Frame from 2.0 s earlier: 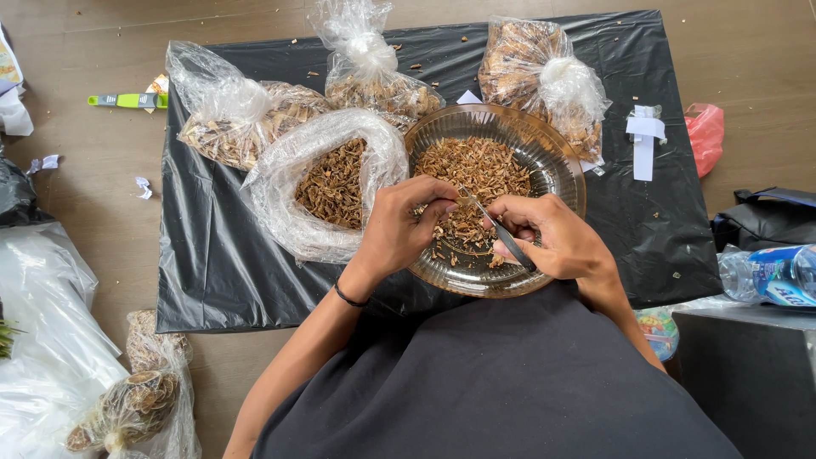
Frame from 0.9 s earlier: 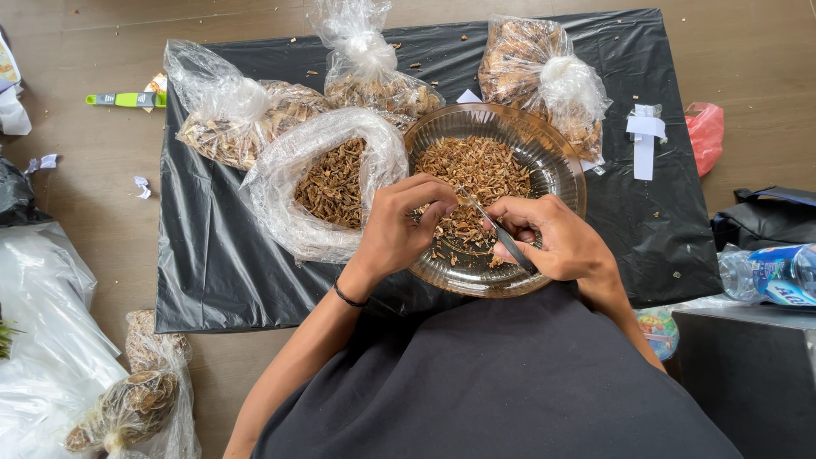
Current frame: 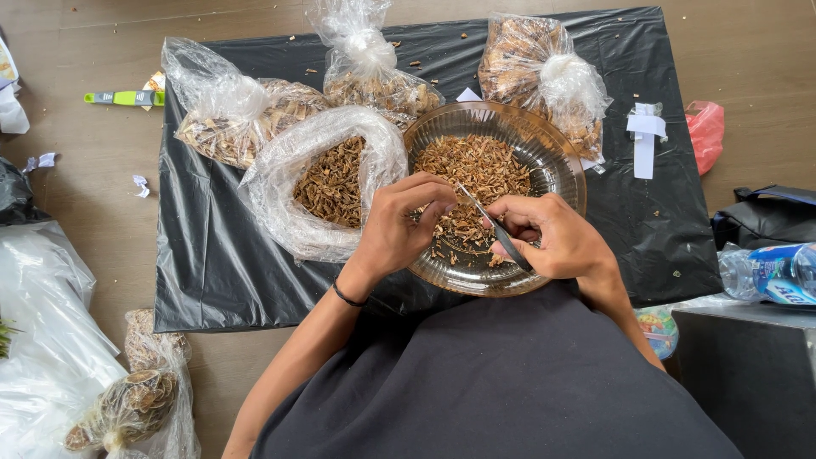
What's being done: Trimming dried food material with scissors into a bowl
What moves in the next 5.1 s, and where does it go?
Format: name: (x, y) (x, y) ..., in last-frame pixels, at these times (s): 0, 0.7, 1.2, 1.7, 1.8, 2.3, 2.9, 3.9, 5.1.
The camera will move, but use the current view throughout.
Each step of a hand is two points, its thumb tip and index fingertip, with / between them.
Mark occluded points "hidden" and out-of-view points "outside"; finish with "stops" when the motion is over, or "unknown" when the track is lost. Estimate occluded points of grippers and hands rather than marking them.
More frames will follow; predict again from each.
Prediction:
left hand: (445, 199)/(460, 207) (451, 200)/(461, 207) (452, 199)/(457, 209) (450, 202)/(462, 211) (451, 203)/(460, 213) (452, 202)/(452, 211) (456, 206)/(450, 216) (454, 206)/(451, 213) (453, 211)/(450, 219)

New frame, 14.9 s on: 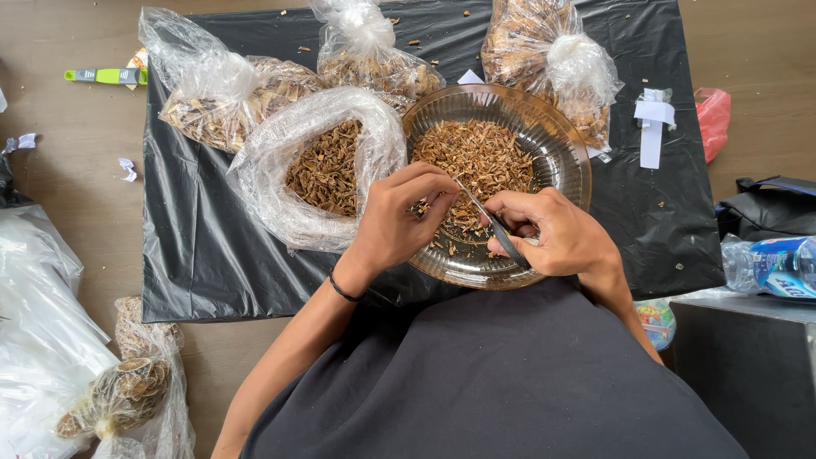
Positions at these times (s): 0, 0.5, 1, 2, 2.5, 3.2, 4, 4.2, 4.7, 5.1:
left hand: (451, 189)/(461, 196) (449, 190)/(463, 196) (445, 193)/(464, 204) (445, 195)/(451, 211) (447, 195)/(447, 212) (448, 194)/(450, 203) (450, 202)/(447, 211) (450, 204)/(446, 213) stops

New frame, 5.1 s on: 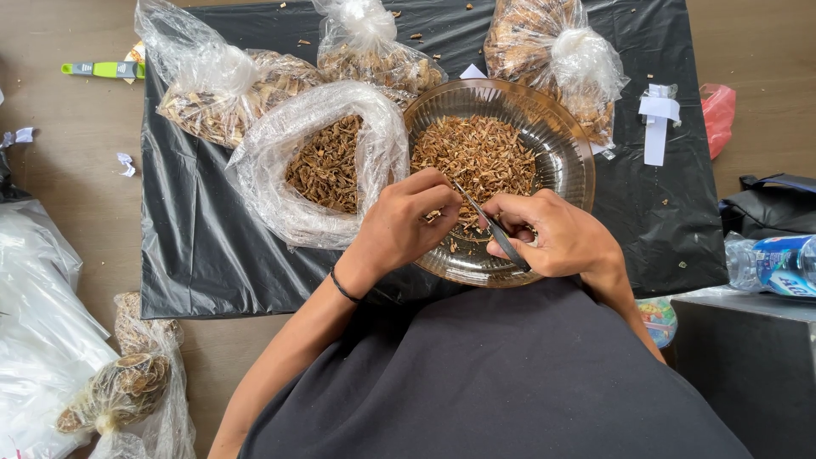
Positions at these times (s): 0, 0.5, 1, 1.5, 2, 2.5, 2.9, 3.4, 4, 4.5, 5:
black and green scissors: (492, 228) (490, 224) (491, 226) (493, 226) (494, 227) (494, 225) (495, 226) (492, 226) (502, 213) (492, 208) (490, 207)
left hand: (451, 201)/(449, 216) (451, 200)/(448, 212) (452, 199)/(464, 203) (450, 198)/(465, 205) (451, 196)/(466, 206) (452, 195)/(464, 202) (451, 197)/(464, 207) (452, 199)/(462, 205) (417, 221)/(414, 207) (308, 220)/(279, 163) (301, 216)/(293, 192)
right hand: (488, 247)/(487, 233) (487, 247)/(486, 231) (486, 246)/(484, 228) (490, 246)/(488, 229) (491, 247)/(487, 230) (490, 245)/(487, 231) (490, 245)/(487, 230) (487, 246)/(482, 229) (501, 238)/(497, 189) (493, 224)/(488, 177) (489, 226)/(486, 174)

